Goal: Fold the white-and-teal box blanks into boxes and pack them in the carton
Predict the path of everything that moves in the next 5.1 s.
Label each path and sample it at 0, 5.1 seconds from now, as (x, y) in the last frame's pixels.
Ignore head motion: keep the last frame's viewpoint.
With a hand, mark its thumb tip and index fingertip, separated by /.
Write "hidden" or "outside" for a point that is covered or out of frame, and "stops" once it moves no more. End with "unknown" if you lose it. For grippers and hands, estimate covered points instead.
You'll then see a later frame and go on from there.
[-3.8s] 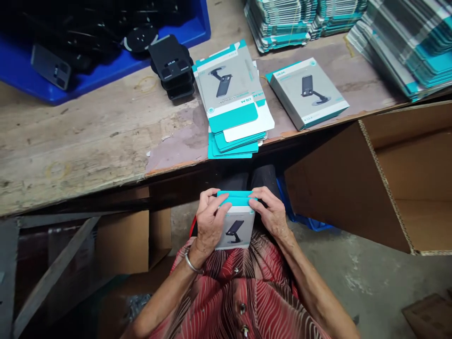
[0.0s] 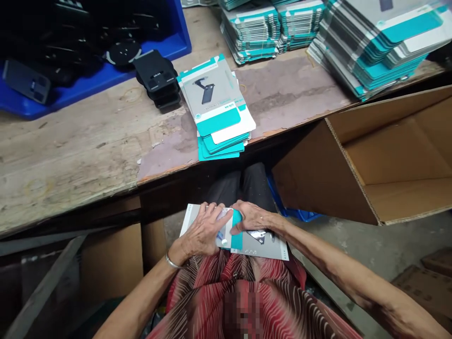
left hand: (215, 240)/(232, 210) (211, 101)/(195, 92)
right hand: (231, 230)/(231, 218) (234, 89)/(241, 88)

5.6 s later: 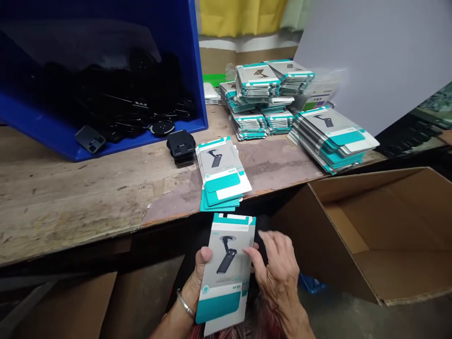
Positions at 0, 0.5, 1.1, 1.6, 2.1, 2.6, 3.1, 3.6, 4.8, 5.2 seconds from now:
white-and-teal box blank: (227, 268) (222, 275) (235, 274) (241, 274) (242, 265) (235, 264) (229, 278) (235, 281) (227, 271) (230, 274)
left hand: (210, 250)/(248, 247) (216, 263)/(225, 276) (254, 299)/(259, 255) (235, 278)/(236, 280) (238, 246)/(236, 243) (230, 248)/(229, 242) (215, 242)/(210, 263) (229, 258)/(225, 248) (226, 250)/(232, 239) (231, 254)/(234, 262)
right hand: (244, 246)/(251, 245) (221, 240)/(237, 230) (243, 252)/(250, 245) (247, 245)/(253, 242) (255, 243)/(255, 216) (251, 239)/(243, 236) (248, 243)/(246, 237) (251, 263)/(253, 245) (240, 248)/(239, 242) (244, 255)/(240, 256)

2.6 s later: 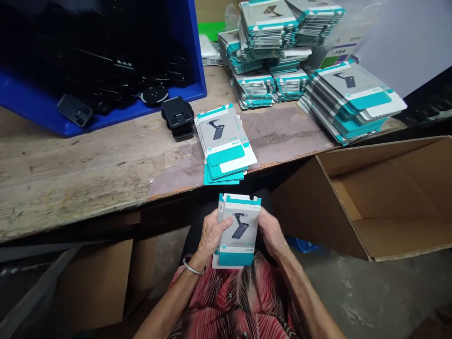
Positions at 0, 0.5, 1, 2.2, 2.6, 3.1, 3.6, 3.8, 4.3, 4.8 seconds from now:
white-and-teal box blank: (237, 230) (232, 241) (238, 242) (230, 235) (233, 237) (234, 243) (239, 255) (234, 254) (218, 261) (218, 257)
left hand: (233, 216)/(231, 212) (218, 211)/(214, 229) (232, 225)/(228, 216) (229, 218)/(234, 208) (234, 221)/(237, 228) (231, 227)/(231, 233) (237, 276)/(245, 240) (231, 272)/(233, 239) (211, 262)/(217, 259) unknown
right hand: (253, 208)/(244, 206) (250, 211)/(248, 206) (253, 228)/(255, 213) (242, 215)/(241, 211) (246, 221)/(243, 223) (239, 225)/(240, 226) (248, 273)/(239, 240) (238, 267)/(233, 239) (222, 274)/(220, 245) (222, 268)/(220, 240)

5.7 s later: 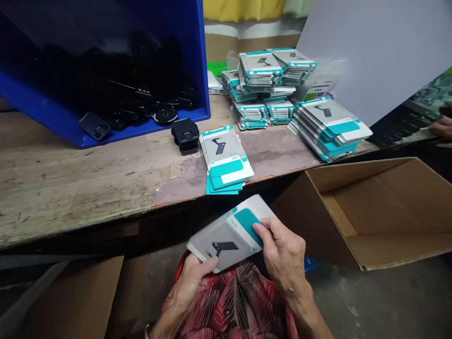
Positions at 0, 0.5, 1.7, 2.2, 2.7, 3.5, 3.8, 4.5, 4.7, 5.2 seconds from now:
white-and-teal box blank: (230, 237) (225, 254) (224, 253) (224, 239) (229, 263) (242, 254) (238, 259) (238, 253) (240, 254) (237, 249)
left hand: (209, 246)/(205, 235) (226, 269)/(228, 250) (223, 233)/(224, 247) (217, 240)/(220, 240) (224, 246)/(230, 239) (247, 247)/(250, 234) (245, 246)/(247, 236) (232, 220)/(237, 228) (240, 241)/(239, 238) (238, 231)/(235, 232)
right hand: (257, 220)/(256, 226) (229, 251)/(233, 260) (234, 248)/(237, 259) (162, 134)/(174, 121) unknown

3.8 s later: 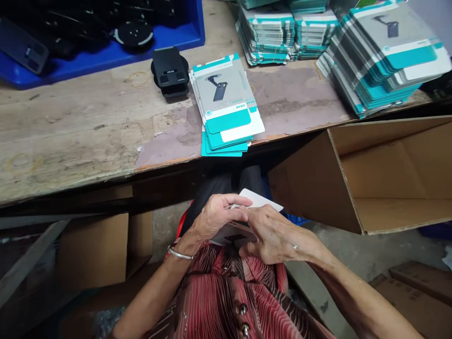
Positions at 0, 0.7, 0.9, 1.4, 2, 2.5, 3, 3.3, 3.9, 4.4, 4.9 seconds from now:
white-and-teal box blank: (238, 229) (239, 223) (241, 224) (238, 219) (239, 219) (237, 226) (241, 226) (243, 224) (233, 228) (241, 229) (247, 233)
left hand: (247, 216)/(249, 205) (234, 189)/(239, 197) (242, 212)/(241, 208) (240, 200)/(236, 201) (237, 215)/(236, 220) (236, 205)/(235, 206) (236, 216)/(235, 216) (234, 216)/(239, 223) (233, 202)/(234, 200) (233, 218)/(250, 223) (238, 232)/(249, 216)
right hand: (247, 253)/(239, 228) (253, 201)/(247, 196) (254, 205)/(245, 198) (255, 210)/(254, 203) (243, 219)/(248, 230) (248, 199)/(255, 202) (245, 209)/(231, 202) (243, 201)/(246, 215) (239, 210)/(243, 214) (258, 225)/(253, 227) (255, 230)/(256, 233)

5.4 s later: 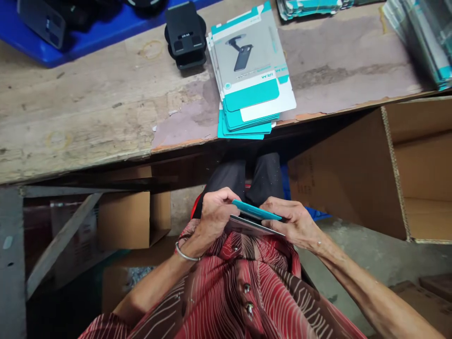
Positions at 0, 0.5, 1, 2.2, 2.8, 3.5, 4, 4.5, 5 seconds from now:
white-and-teal box blank: (253, 218) (246, 207) (244, 208) (245, 212) (246, 212) (256, 198) (339, 79) (335, 80) (335, 80)
white-and-teal box blank: (250, 65) (250, 65) (250, 65) (250, 65) (250, 65) (250, 65) (250, 65) (250, 11) (234, 207)
left hand: (238, 208)/(237, 206) (241, 182)/(236, 172) (245, 190)/(245, 177) (241, 195)/(238, 195) (242, 194)/(235, 203) (242, 172)/(237, 156) (222, 71)/(214, 70) (240, 23)/(222, 5) (223, 189)/(263, 179)
right hand: (263, 218)/(259, 221) (267, 205)/(271, 188) (257, 193)/(262, 183) (262, 199)/(258, 194) (264, 200)/(256, 194) (270, 187)/(280, 156) (294, 29)/(305, 41) (261, 23)/(281, 38) (256, 193)/(267, 195)

